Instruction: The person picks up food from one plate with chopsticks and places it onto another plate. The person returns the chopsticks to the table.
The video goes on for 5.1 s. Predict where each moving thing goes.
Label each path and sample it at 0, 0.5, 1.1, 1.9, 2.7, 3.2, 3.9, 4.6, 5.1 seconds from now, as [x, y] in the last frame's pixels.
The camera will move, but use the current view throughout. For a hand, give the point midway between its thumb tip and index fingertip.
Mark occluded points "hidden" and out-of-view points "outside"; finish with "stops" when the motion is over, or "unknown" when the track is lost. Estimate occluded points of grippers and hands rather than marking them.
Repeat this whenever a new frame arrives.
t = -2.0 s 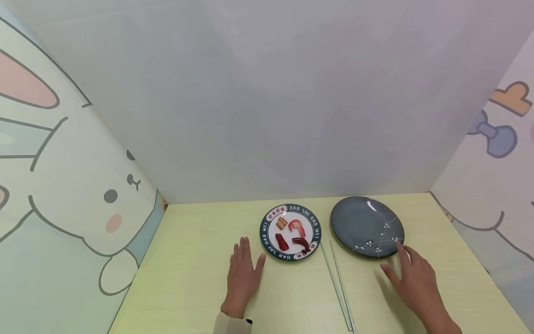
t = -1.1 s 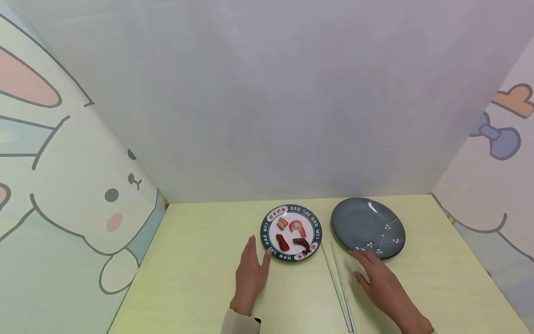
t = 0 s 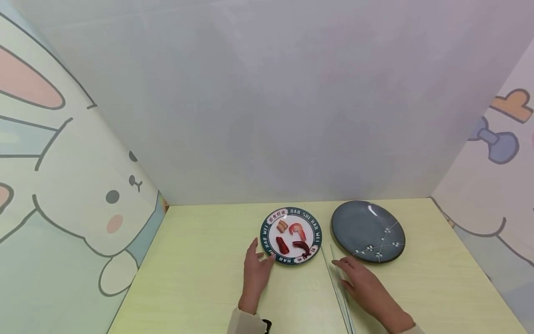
pair of pale chopsticks: [340, 290] [340, 290] [340, 291] [335, 290] [326, 289] [327, 284] [373, 270] [369, 270] [365, 264]
right hand: [339, 277] [338, 279] [335, 283] [335, 283] [337, 291] [336, 289] [343, 261] [341, 258] [341, 255]

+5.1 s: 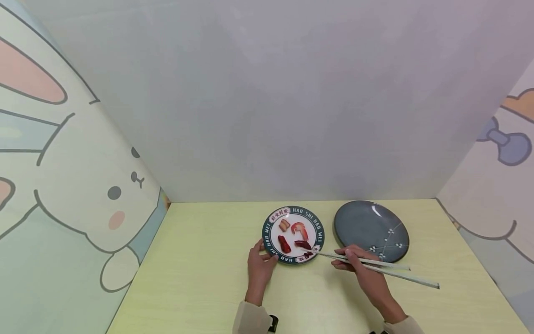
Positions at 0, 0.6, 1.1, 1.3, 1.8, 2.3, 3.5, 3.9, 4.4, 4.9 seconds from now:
pair of pale chopsticks: [368, 265] [365, 265] [367, 262] [363, 262] [360, 259] [353, 256] [329, 252] stops
right hand: [344, 255] [343, 258] [340, 260] [343, 257] [340, 255] [334, 250] [308, 249] stops

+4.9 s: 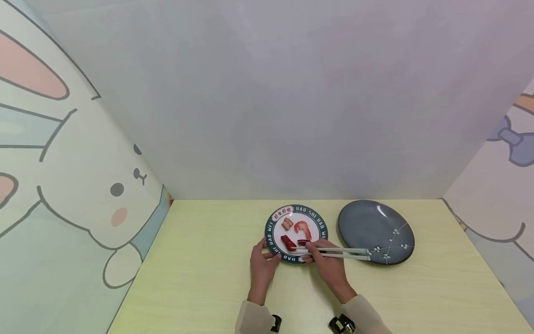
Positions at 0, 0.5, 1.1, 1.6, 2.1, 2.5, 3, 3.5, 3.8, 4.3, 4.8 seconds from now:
pair of pale chopsticks: [330, 251] [333, 252] [340, 254] [349, 253] [363, 250] [374, 249] [394, 247] [409, 247] [415, 247] [424, 246] [430, 247]
short red piece of meat: [289, 243] [290, 242] [295, 240] [302, 235] [313, 231] [323, 227] [339, 222] [353, 221] [359, 221] [369, 220] [377, 221]
right hand: [307, 248] [309, 249] [317, 247] [326, 245] [339, 241] [350, 239] [372, 235] [386, 233] [392, 232] [402, 230] [410, 230]

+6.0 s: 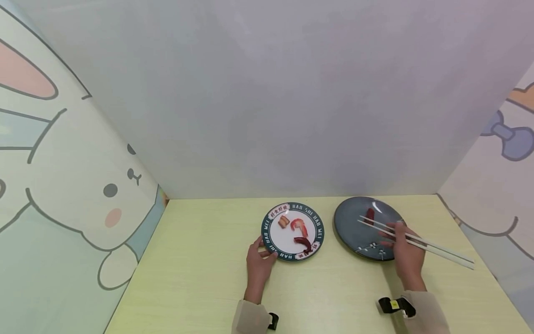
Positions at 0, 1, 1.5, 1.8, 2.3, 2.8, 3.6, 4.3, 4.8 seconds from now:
pair of pale chopsticks: [415, 241] [381, 241] [364, 246] [356, 247] [348, 248] [342, 249] [344, 248] [353, 247] [362, 245]
curved dark red octopus tentacle: [305, 242] [305, 242] [305, 242] [305, 242] [305, 242] [302, 243] [303, 243] [306, 240] [313, 235]
right hand: [397, 224] [358, 230] [342, 236] [336, 239] [330, 241] [322, 243] [326, 241] [333, 239] [341, 236]

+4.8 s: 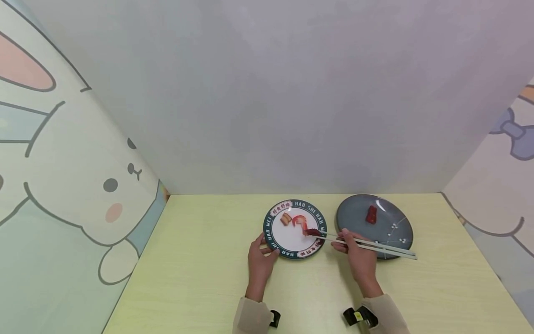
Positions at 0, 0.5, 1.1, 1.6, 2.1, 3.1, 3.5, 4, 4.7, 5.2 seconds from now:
pair of pale chopsticks: [365, 244] [375, 243] [392, 242] [410, 246] [427, 251] [446, 254] [445, 252] [440, 250] [444, 252] [435, 249]
curved dark red octopus tentacle: [315, 233] [323, 230] [338, 224] [354, 224] [370, 225] [390, 222] stops
right hand: [345, 234] [355, 231] [371, 228] [387, 230] [407, 232] [430, 233] [430, 232] [424, 230] [427, 231] [416, 227]

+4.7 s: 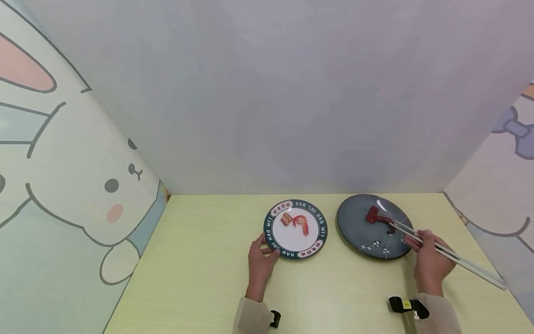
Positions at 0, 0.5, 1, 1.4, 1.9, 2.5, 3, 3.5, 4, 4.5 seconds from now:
pair of pale chopsticks: [446, 252] [437, 250] [420, 245] [400, 244] [384, 243] [372, 241] [363, 241] [354, 240] [349, 240] [346, 240]
right hand: [429, 231] [417, 227] [399, 225] [380, 226] [362, 227] [352, 228] [345, 228] [338, 229] [334, 229] [329, 229]

